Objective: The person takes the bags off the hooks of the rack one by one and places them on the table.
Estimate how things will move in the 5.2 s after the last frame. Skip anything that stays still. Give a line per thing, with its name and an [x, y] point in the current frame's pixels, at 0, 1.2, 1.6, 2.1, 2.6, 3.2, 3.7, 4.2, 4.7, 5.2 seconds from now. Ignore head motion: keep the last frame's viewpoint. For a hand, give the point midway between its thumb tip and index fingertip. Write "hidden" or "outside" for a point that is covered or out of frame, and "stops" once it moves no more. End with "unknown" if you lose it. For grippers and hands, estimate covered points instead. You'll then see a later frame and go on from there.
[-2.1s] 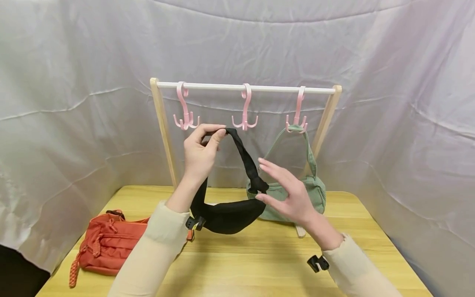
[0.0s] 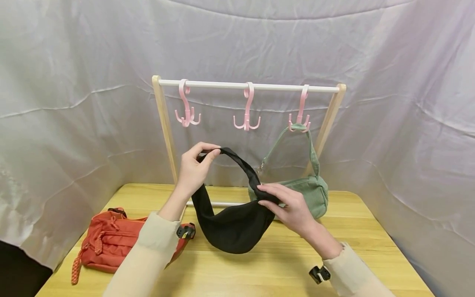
black crescent shoulder bag: [237, 226] [243, 226] [246, 224] [249, 227] [251, 233] [250, 235] [249, 239] [247, 247] [246, 251] [245, 256]
left hand: [222, 150] [220, 170] [216, 173] [217, 181] [215, 190] [212, 191] [212, 198] [211, 206] [210, 211] [209, 214]
right hand: [260, 195] [272, 187] [278, 185] [283, 183] [290, 184] [295, 191] [291, 199] [286, 207] [282, 212] [280, 218]

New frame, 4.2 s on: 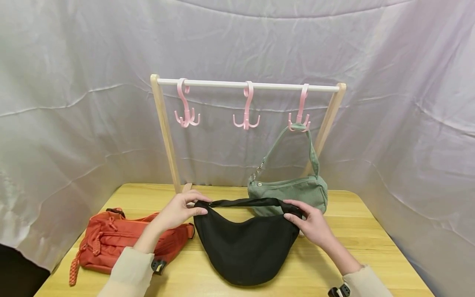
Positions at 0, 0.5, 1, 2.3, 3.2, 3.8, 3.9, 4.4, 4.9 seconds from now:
black crescent shoulder bag: [247, 247] [246, 251] [245, 256] [242, 260] stops
left hand: [211, 207] [210, 211] [208, 214] [208, 223] [208, 225] [208, 222] [208, 221] [211, 207] [218, 195]
right hand: [285, 207] [282, 212] [279, 218] [274, 230] [273, 230] [279, 227] [279, 225] [284, 216] [292, 208]

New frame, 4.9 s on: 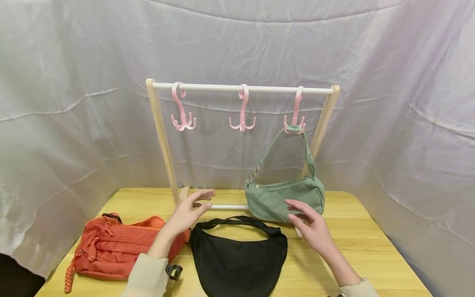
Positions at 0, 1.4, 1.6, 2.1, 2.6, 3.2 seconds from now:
left hand: [215, 198] [238, 170] [242, 165] [252, 156] [261, 149] [267, 143]
right hand: [289, 209] [314, 181] [316, 177] [319, 165] [320, 150] [318, 127]

